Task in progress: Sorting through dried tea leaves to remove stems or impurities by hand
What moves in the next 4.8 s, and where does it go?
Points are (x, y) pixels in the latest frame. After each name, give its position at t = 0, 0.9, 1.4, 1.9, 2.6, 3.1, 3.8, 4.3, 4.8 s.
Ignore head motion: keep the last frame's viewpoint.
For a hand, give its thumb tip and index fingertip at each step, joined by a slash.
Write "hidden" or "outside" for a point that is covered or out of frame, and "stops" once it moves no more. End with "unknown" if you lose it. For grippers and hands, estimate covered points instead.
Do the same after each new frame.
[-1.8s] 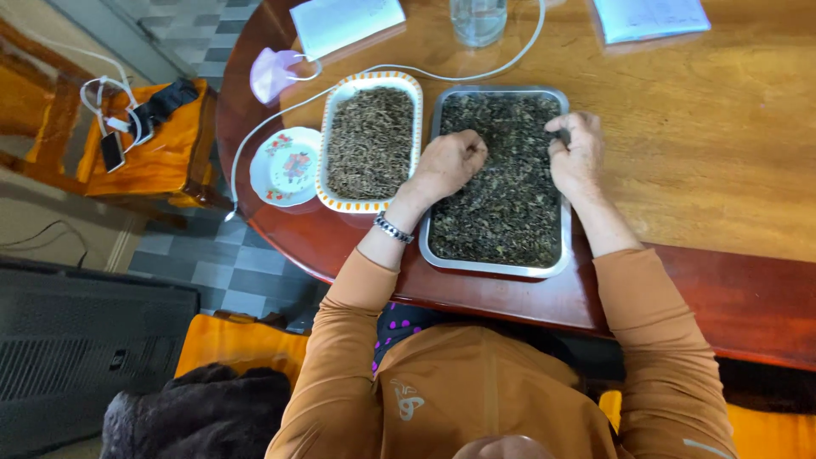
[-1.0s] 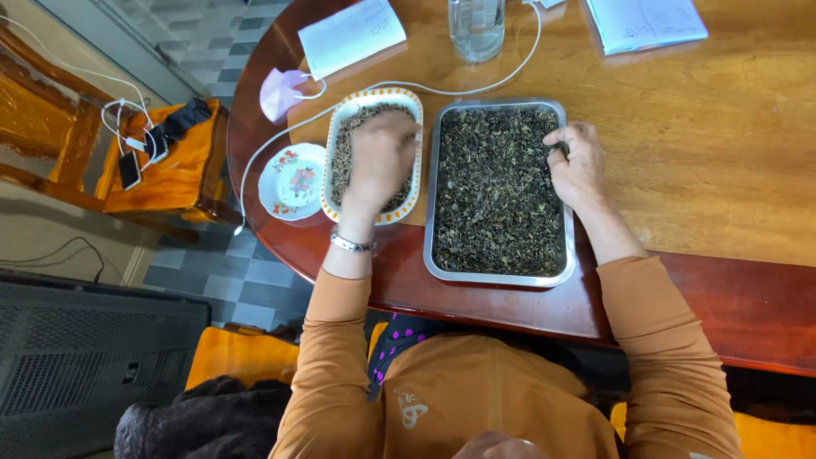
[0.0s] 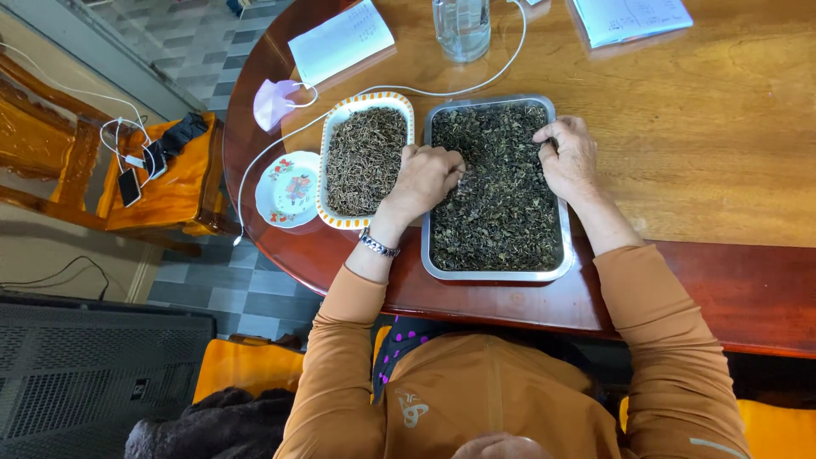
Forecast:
left hand: (460, 177)/(457, 176) (339, 152)/(339, 145) (456, 179)/(458, 175) (463, 187)/(468, 178) (460, 166)/(456, 164) (469, 176)/(469, 175) (458, 184)/(455, 182) (465, 163)/(461, 170) (470, 135)/(498, 144)
right hand: (545, 143)/(537, 139) (493, 185)/(489, 186) (513, 171)/(515, 170) (521, 176)/(514, 174) (513, 168)/(518, 166) (514, 188)/(511, 185) (510, 172)/(512, 169) (507, 165)/(506, 162) (498, 159)/(499, 162)

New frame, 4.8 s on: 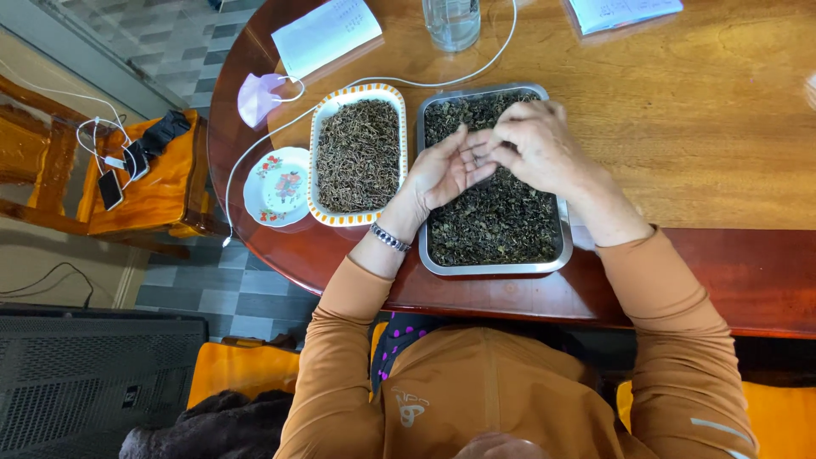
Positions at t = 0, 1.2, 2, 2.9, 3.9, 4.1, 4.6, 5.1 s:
left hand: (465, 126)/(494, 134) (447, 117)/(462, 119) (465, 153)/(466, 144) (440, 178)/(441, 182) (470, 130)/(496, 150) (466, 129)/(498, 149) (465, 130)/(497, 150) (479, 157)/(485, 135)
right hand: (495, 150)/(496, 153) (500, 173)/(489, 175) (496, 167)/(486, 172) (497, 164)/(497, 167) (488, 145)/(484, 145) (487, 146)/(485, 145) (489, 140)/(484, 146) (505, 134)/(499, 132)

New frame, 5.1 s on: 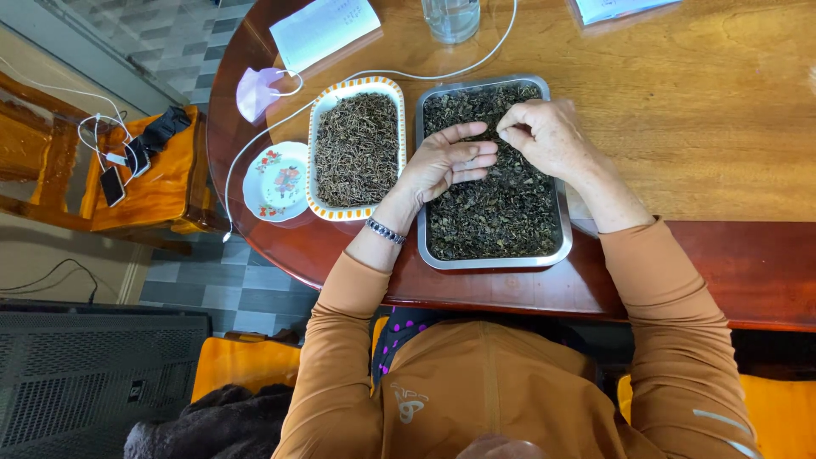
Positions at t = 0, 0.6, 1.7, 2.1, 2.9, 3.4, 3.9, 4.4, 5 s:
small bunch of tea stems: (469, 158) (454, 141) (447, 135) hidden hidden hidden hidden hidden hidden
left hand: (478, 150)/(485, 128) (458, 132)/(460, 106) (428, 108)/(454, 103) (365, 102)/(358, 84) (456, 173)/(454, 166) (457, 152)/(453, 154) (453, 155)/(463, 145) (454, 151)/(460, 134) (465, 152)/(464, 139)
right hand: (504, 127)/(498, 125) (521, 161)/(522, 162) (514, 120)/(509, 122) (466, 186)/(454, 165) (502, 149)/(496, 145) (496, 167)/(486, 173) (502, 159)/(493, 162) (500, 162)/(500, 164) (502, 154)/(501, 154)

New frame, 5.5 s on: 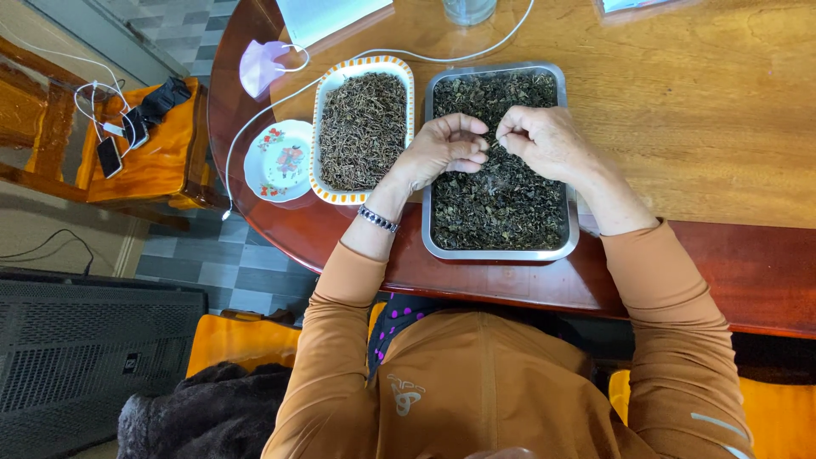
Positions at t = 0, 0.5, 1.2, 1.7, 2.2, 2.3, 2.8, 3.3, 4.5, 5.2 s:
pinch of tea stems: hidden hidden hidden hidden hidden hidden (492, 145) (477, 123) (475, 118) (493, 128)
left hand: (481, 148)/(486, 131) (488, 151)/(489, 132) (369, 105)/(382, 98) (416, 115)/(419, 95) (482, 157)/(480, 154) (484, 156)/(480, 153) (484, 146)/(487, 144) (474, 120)/(476, 127) (467, 109)/(475, 116) (494, 128)/(492, 122)
right hand: (504, 138)/(503, 135) (502, 131)/(497, 135) (507, 156)/(493, 162) (498, 161)/(501, 159) (513, 140)/(511, 137) (504, 151)/(500, 152) (504, 146)/(505, 145) (505, 138)/(506, 135) (494, 144)/(496, 144) (497, 128)/(494, 130)

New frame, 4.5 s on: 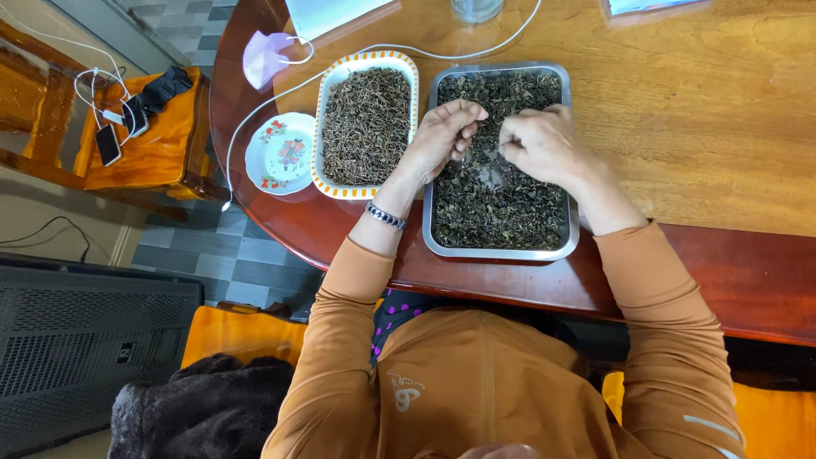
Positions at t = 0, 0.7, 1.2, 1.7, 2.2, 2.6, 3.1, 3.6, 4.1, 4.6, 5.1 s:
pinch of tea stems: (483, 116) (501, 126) (462, 96) (450, 111) (447, 113) (449, 115) (444, 112) (470, 128) (411, 96) hidden hidden
left hand: (476, 107)/(483, 114) (503, 127)/(500, 121) (459, 88)/(461, 93) (452, 90)/(457, 87) (450, 91)/(453, 82) (453, 93)/(457, 83) (447, 90)/(450, 82) (467, 102)/(477, 100) (407, 78)/(420, 61) (390, 101)/(393, 85) (439, 97)/(445, 88)
right hand: (501, 143)/(503, 143) (505, 127)/(502, 128) (500, 152)/(500, 152) (498, 148)/(496, 152) (488, 165)/(485, 160) (492, 165)/(493, 160) (474, 162)/(481, 160) (482, 121)/(486, 112) (510, 137)/(511, 139) (474, 141)/(478, 143) (479, 151)/(483, 145)

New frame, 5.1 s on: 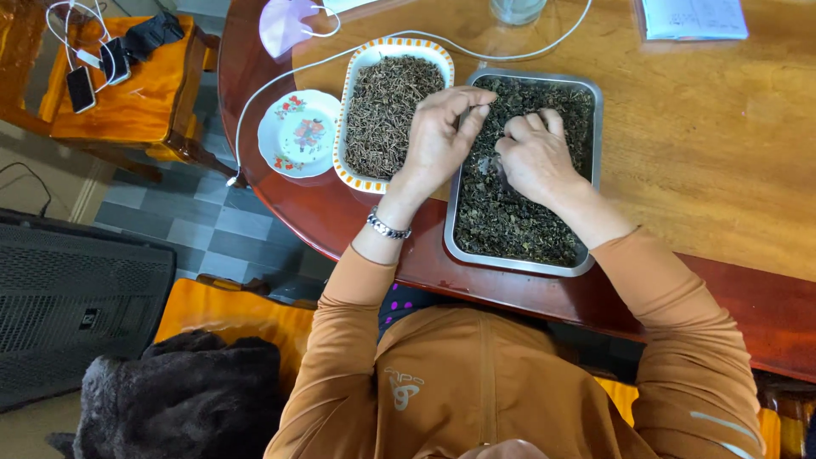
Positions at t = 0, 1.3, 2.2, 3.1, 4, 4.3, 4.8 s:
left hand: (487, 106)/(495, 98) (428, 77)/(445, 71) (475, 116)/(482, 120) (497, 156)/(489, 159) (492, 125)/(493, 115) (490, 122)/(493, 113) (489, 143)/(491, 139)
right hand: (504, 160)/(509, 155) (491, 170)/(485, 163) (503, 182)/(504, 183) (540, 143)/(534, 139) (489, 162)/(492, 156) (497, 157)/(495, 157) (518, 139)/(520, 142)

